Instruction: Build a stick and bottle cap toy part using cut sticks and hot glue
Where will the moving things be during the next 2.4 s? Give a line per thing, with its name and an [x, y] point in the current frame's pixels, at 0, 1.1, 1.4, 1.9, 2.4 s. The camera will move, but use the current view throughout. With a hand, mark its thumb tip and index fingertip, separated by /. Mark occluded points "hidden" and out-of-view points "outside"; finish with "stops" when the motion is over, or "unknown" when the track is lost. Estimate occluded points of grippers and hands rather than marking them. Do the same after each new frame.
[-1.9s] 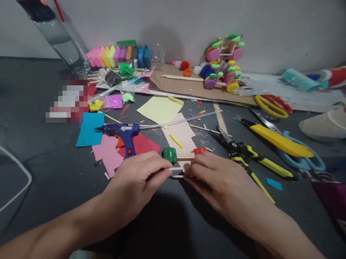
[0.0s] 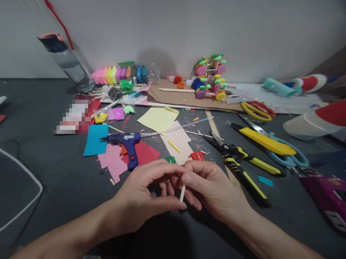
short wooden stick: [183, 192] [183, 191] [182, 191] [170, 166] [164, 160]
left hand: [185, 204]/[190, 180] [180, 197]/[183, 181] [180, 197]/[183, 181] [166, 170]/[168, 155] [166, 170]/[162, 148]
right hand: [182, 173]/[186, 189] [178, 187]/[185, 196] [176, 190]/[186, 198] [224, 145]/[223, 139] [237, 174]/[245, 154]

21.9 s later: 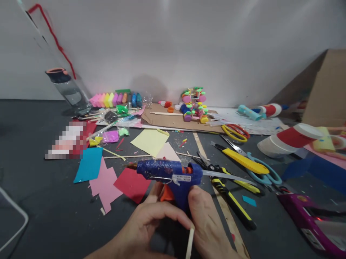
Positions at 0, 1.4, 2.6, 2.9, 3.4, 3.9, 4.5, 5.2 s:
short wooden stick: [190, 244] [173, 236] hidden hidden hidden hidden [173, 239] [171, 238]
blue hot glue gun: [169, 174] [159, 176] hidden hidden hidden hidden [157, 177] [160, 176]
long translucent glue stick: [229, 176] [195, 182] [195, 186] [195, 185] [195, 186] [194, 186] [193, 184] [196, 189]
left hand: outside/[190, 226] outside/[174, 223] unknown
right hand: [191, 186]/[171, 202] [198, 187]/[191, 181] [203, 188]/[193, 186] [202, 187]/[194, 186] [200, 189]/[191, 186] [201, 189]/[189, 185] [197, 187]/[189, 183] [203, 187]/[190, 186]

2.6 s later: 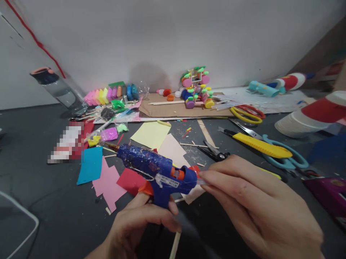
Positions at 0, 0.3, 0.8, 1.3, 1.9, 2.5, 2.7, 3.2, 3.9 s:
right hand: [212, 183]/[200, 182] [211, 183]/[200, 183] [209, 186]/[198, 183] [210, 186]/[195, 181] [205, 183]/[195, 180] [212, 183]/[196, 183] [214, 182]/[198, 185] [209, 183]/[196, 182] [212, 183]/[198, 182]

